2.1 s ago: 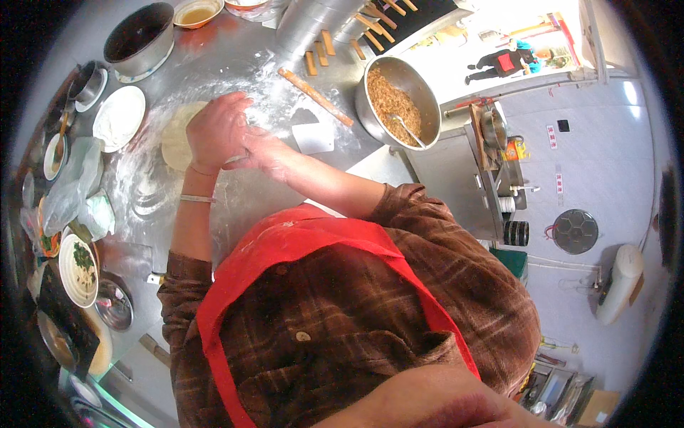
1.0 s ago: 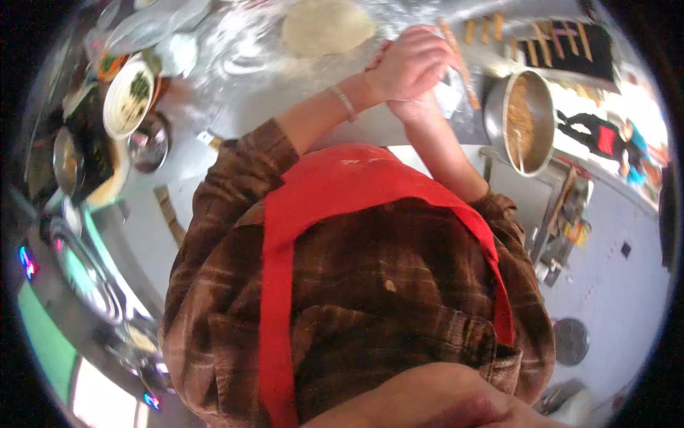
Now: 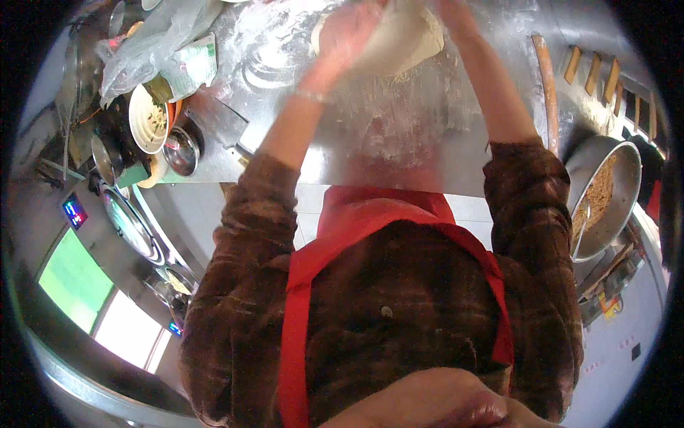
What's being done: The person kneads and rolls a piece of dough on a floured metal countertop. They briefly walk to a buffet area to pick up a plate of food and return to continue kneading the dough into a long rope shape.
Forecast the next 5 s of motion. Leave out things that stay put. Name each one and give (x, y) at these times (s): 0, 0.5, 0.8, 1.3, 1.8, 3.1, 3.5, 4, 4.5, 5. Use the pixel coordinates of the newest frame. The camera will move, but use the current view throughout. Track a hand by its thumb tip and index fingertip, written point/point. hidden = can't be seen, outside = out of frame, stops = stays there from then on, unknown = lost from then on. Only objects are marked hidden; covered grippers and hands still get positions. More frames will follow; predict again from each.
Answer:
large piece of pale dough: (387, 41) (379, 53) (377, 66) (378, 50) (372, 37) (397, 57) (384, 95) (400, 38) (378, 88) (395, 34)
left hand: (380, 13)/(382, 2) (354, 12)/outside (384, 77)/(381, 55) (391, 50)/(390, 19) (362, 3)/(363, 1) (424, 21)/(427, 18) (402, 119)/(407, 96) (415, 1)/outside (390, 103)/(393, 75) outside
right hand: outside (389, 81)/(388, 62) (406, 51)/(405, 29) (395, 39)/(398, 20) (391, 21)/(399, 16) (442, 27)/(444, 29) (410, 117)/(410, 102) (434, 2)/outside (397, 104)/(397, 89) outside

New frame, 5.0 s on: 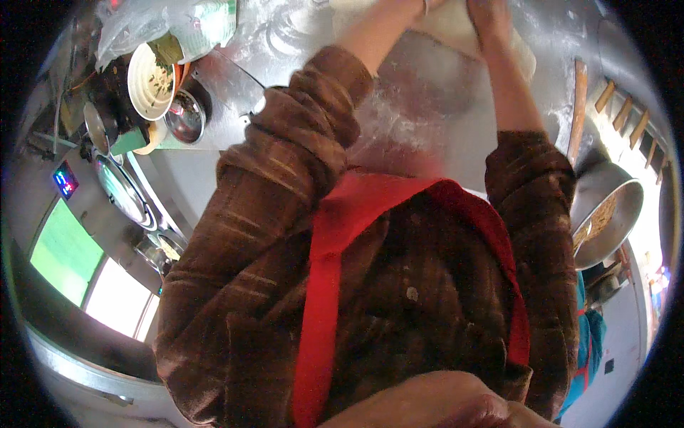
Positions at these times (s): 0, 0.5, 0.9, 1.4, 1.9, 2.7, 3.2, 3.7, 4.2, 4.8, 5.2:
large piece of pale dough: (444, 24) (454, 26) (456, 37) (429, 28) (434, 75) (433, 31) (426, 62) (438, 48) (428, 74) (409, 92) (421, 95)
left hand: outside (357, 67)/(334, 37) (480, 103)/(497, 86) outside (438, 81)/(446, 60) outside (446, 76)/(451, 51) (461, 11)/outside (438, 44)/(433, 41) (381, 116)/(378, 87) (379, 110)/(382, 92)
right hand: outside (467, 22)/(482, 1) (499, 18)/(486, 4) (460, 2)/outside (451, 78)/(455, 67) outside (448, 71)/(454, 56) (468, 8)/outside (464, 60)/(469, 59) outside outside

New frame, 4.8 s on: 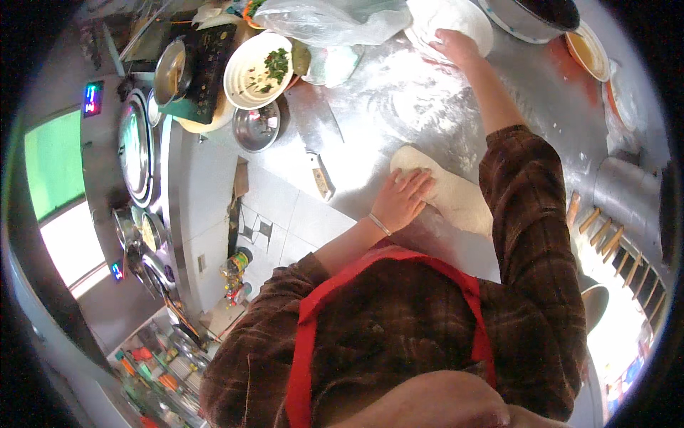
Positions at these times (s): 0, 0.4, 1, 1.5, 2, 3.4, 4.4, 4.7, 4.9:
large piece of pale dough: (449, 193) (457, 198) (454, 195) (454, 195) (454, 195) (480, 181) (485, 178) (482, 169) (478, 185)
translucent plastic bag: (333, 19) (333, 19) (333, 19) outside (342, 9) stops
left hand: (423, 204)/(432, 181) (424, 198)/(432, 186) (391, 90)/(394, 67) outside (427, 136)/(437, 129) (506, 158)/(510, 142) (517, 156)/(520, 139) (514, 162)/(516, 148) (498, 201)/(506, 187)
right hand: (431, 43)/(438, 36) (507, 128)/(509, 124) (529, 177)/(530, 173) (540, 214)/(544, 209) (544, 190)/(548, 185) (518, 159)/(521, 153) (527, 227)/(535, 218) (505, 264)/(522, 253) (515, 259)/(526, 246)

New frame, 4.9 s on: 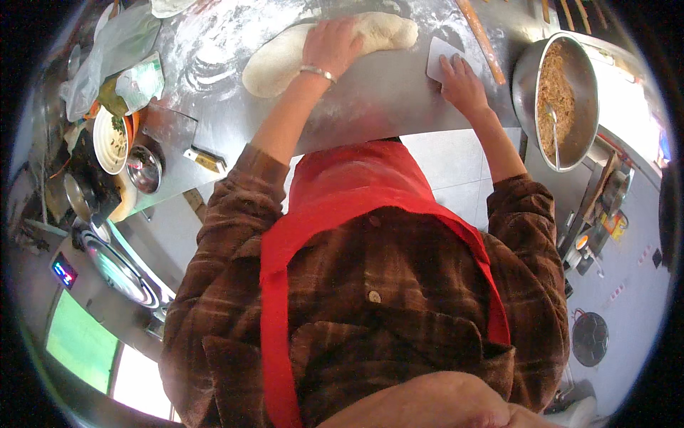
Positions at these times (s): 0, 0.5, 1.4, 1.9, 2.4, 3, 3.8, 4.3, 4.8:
large piece of pale dough: (326, 45) (327, 59) (332, 62) (328, 58) (327, 42) (301, 60) (333, 72) (307, 39) (306, 71)
white plastic dough scraper: (447, 61) (456, 27) outside stops
left hand: (358, 39)/(355, 22) (357, 72)/(360, 60) (337, 64)/(326, 50) (316, 29)/(312, 9) (312, 26)/(313, 24) (238, 41)/(239, 27) (299, 80)/(289, 64) (264, 5)/outside (272, 95)/(274, 77)
right hand: (448, 79)/(445, 58) (467, 45)/(472, 31) (341, 58)/(329, 44) (332, 27)/(331, 22) (333, 7)/(345, 14) (330, 18)/(334, 12) (353, 84)/(356, 82) (305, 9)/(310, 6) (316, 61)/(324, 57)

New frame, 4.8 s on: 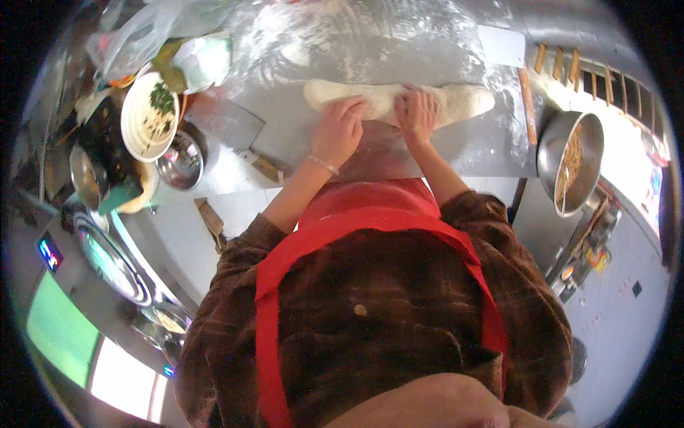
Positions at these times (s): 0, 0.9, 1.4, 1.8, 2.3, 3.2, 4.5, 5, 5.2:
large piece of pale dough: (393, 104) (403, 99) (393, 74) (398, 94) (393, 81) (399, 101) (393, 104) (400, 108) (394, 109)
cleaver with wooden handle: (237, 137) (237, 137) (237, 137) (237, 137) (233, 134) (221, 146) stops
left hand: (358, 118)/(367, 101) (385, 94)/(382, 81) (377, 36)/(369, 17) (382, 98)/(389, 86) (269, 166)/(257, 147) (386, 100)/(382, 76) (424, 81)/(425, 63) (431, 102)/(432, 84) (438, 112)/(439, 92)
right hand: (399, 94)/(406, 92) (402, 108)/(404, 102) (401, 42)/(400, 41) (414, 81)/(416, 79) (400, 52)/(407, 47) (392, 118)/(394, 110) (449, 61)/(453, 62) (450, 114)/(448, 106) (469, 114)/(468, 105)

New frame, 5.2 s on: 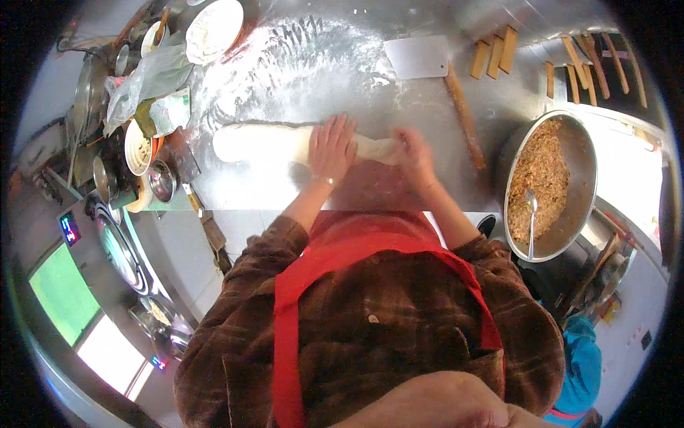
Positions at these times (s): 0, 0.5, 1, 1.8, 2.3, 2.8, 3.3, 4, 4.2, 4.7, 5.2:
large piece of pale dough: (305, 144) (305, 119) (300, 131) (319, 118) (315, 136) (306, 107) (292, 131) (307, 124) (312, 141) (304, 102) (302, 132)
white plastic dough scraper: (417, 57) (408, 38) hidden hidden hidden hidden hidden hidden hidden hidden hidden
left hand: (354, 143)/(352, 122) (361, 74)/(356, 53) (333, 157)/(339, 132) (318, 77)/(309, 62) (334, 120)/(333, 103) (331, 64)/(328, 49) (287, 135)/(286, 113) (307, 113)/(303, 96) (311, 145)/(307, 126) (301, 66)/(296, 50) (309, 127)/(310, 117)
right hand: (394, 142)/(395, 132) (430, 36)/(422, 33) (352, 126)/(357, 122) (354, 62)/(360, 55) (351, 150)/(355, 148) (340, 79)/(348, 78) (335, 113)/(340, 108) (328, 118)/(328, 115) (340, 170)/(336, 159) (370, 117)/(379, 100) (376, 96)/(384, 87)

